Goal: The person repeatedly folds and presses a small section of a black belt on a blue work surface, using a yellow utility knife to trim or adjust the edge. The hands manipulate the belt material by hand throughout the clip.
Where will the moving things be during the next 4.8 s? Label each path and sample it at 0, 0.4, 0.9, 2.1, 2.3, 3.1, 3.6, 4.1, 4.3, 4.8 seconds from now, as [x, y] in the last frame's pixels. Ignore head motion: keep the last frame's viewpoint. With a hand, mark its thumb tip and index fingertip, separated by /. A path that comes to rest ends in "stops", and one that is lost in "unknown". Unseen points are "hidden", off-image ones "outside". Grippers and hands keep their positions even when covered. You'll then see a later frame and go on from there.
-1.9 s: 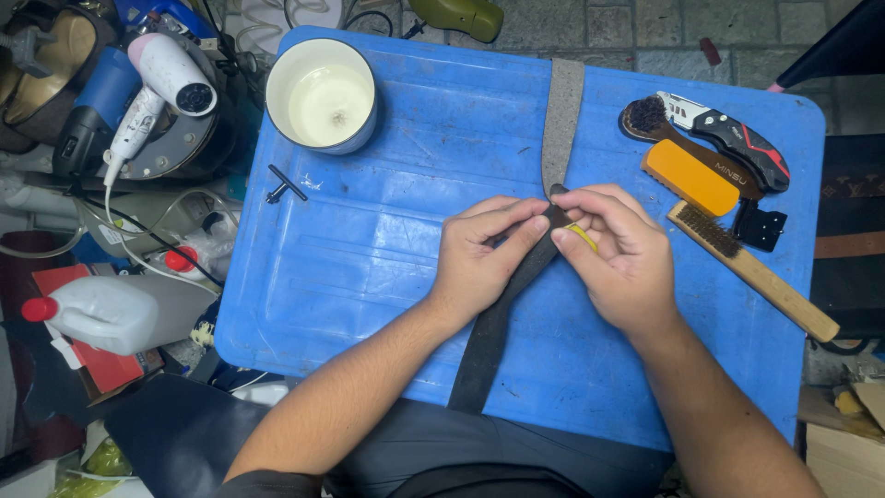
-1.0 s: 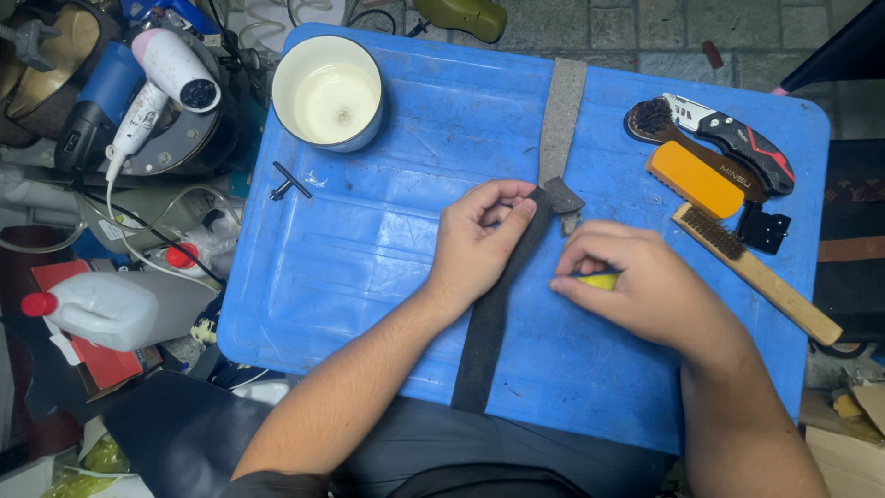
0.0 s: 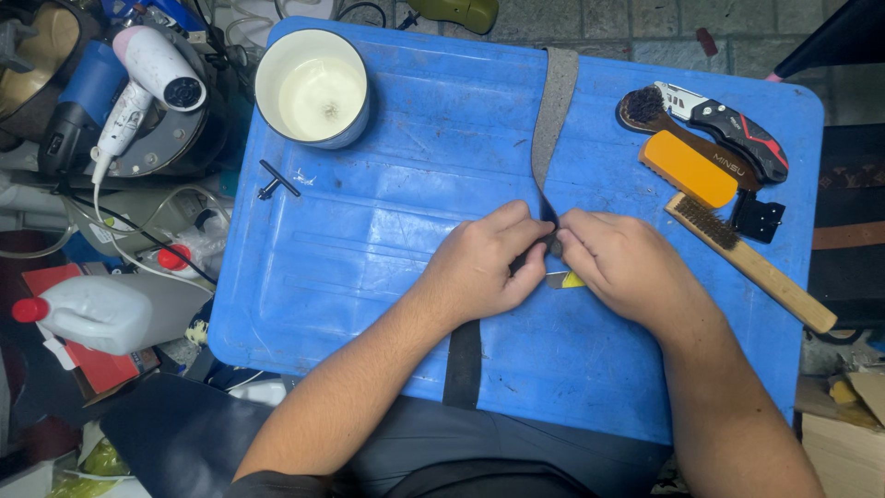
black belt with grey backing: [549, 232] [545, 232] [535, 249] [531, 267] [530, 280] [538, 307] [518, 278] [521, 218] [522, 198] [513, 245]
left hand: [540, 252]/[551, 227] [541, 255]/[549, 235] [550, 275]/[541, 250] [539, 254]/[528, 267] [538, 271]/[541, 275] [546, 296]/[542, 318] [544, 252]/[526, 271] [555, 305]/[505, 278] [535, 296]/[518, 251] [526, 286]/[521, 273]
right hand: [561, 240]/[567, 237] [554, 246]/[571, 247] [549, 268]/[561, 267] [539, 278]/[554, 275] [542, 278]/[552, 285] [567, 298]/[584, 311] [533, 269]/[533, 269] [530, 270]/[528, 267] [525, 245]/[528, 266] [528, 253]/[531, 278]

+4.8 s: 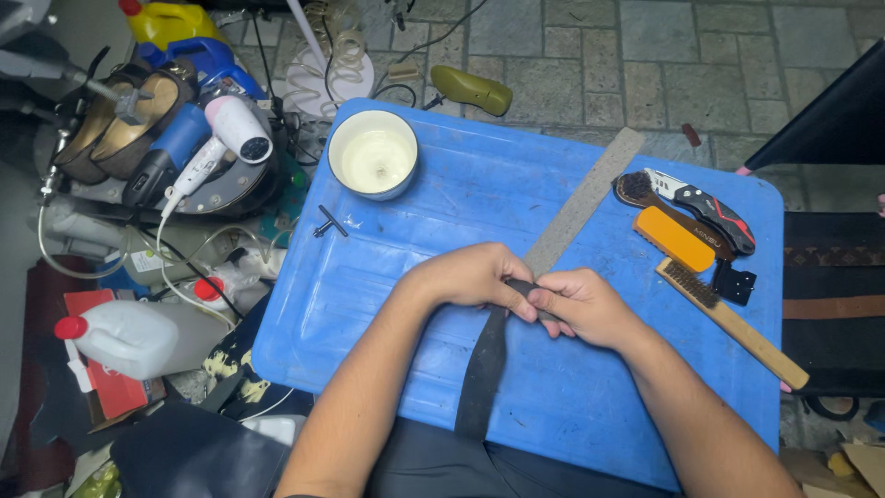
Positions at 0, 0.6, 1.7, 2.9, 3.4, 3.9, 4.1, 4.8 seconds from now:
black belt with grey backing: [520, 286] [538, 277] [553, 261] [536, 289] [533, 285] [536, 281] [538, 276] [539, 272]
left hand: [530, 320]/[526, 310] [555, 285]/[555, 299] [556, 273]/[540, 273] [550, 261]/[550, 299] [542, 252]/[562, 285] [539, 251]/[557, 286] [537, 247]/[551, 281] [543, 293]/[543, 262]
right hand: [532, 295]/[534, 318] [566, 279]/[552, 303] [553, 283]/[548, 276] [550, 286]/[540, 300] [552, 279]/[536, 292] [558, 277]/[545, 296] [563, 270]/[553, 290] [550, 281]/[558, 277]

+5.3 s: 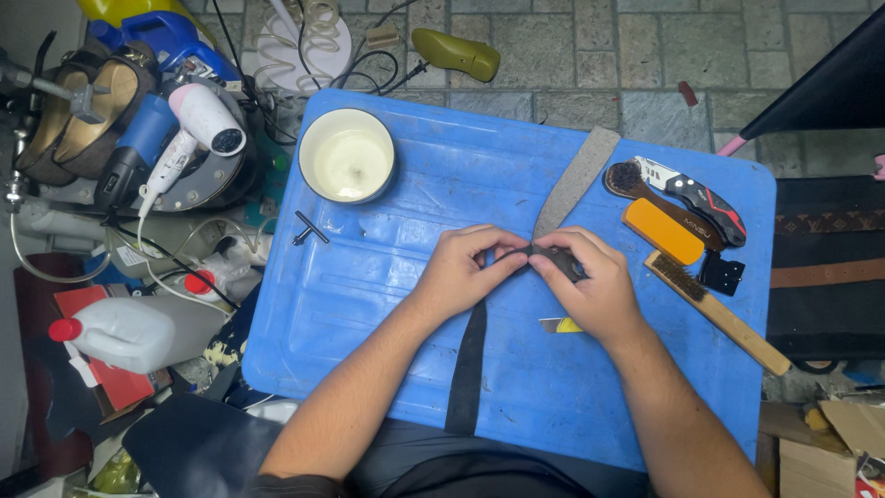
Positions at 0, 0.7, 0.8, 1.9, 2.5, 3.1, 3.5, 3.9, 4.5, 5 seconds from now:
black belt with grey backing: [534, 252] [538, 271] [538, 271] [531, 256] [533, 264] [530, 270] [524, 280] [527, 280] stops
left hand: [524, 261]/[525, 243] [533, 269]/[534, 255] [534, 269]/[537, 255] [521, 259]/[520, 250] [524, 268]/[523, 265] [521, 269]/[522, 268] [521, 275]/[526, 278] [523, 274]/[535, 279] stops
right hand: [534, 261]/[543, 242] [550, 256]/[550, 255] [553, 255]/[549, 255] [530, 272]/[538, 247] [522, 283]/[534, 265] [527, 285]/[526, 298] [530, 290]/[532, 308] [540, 288]/[539, 309] [560, 291]/[552, 314] [563, 286]/[552, 311]

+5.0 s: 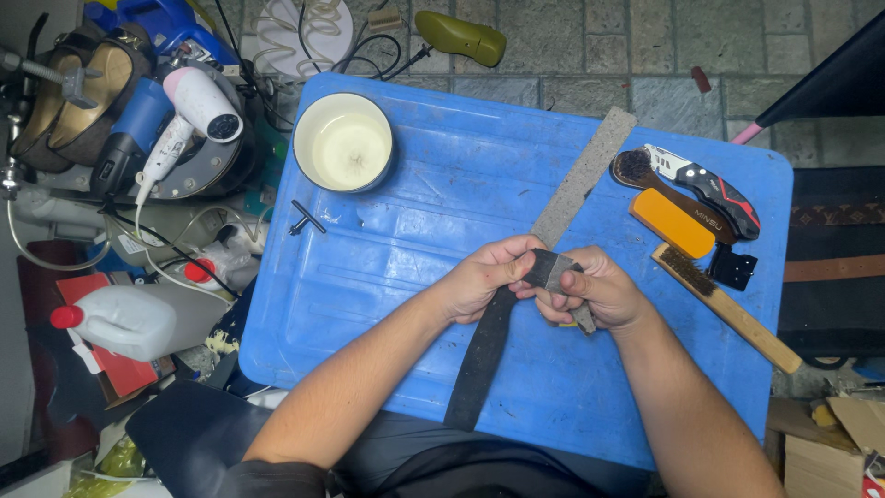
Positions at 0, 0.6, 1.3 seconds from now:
left hand: [534, 254]/[550, 267] [537, 272]/[536, 261] [556, 301]/[526, 271]
right hand: [572, 276]/[560, 302] [544, 301]/[544, 285] [537, 273]/[553, 273]

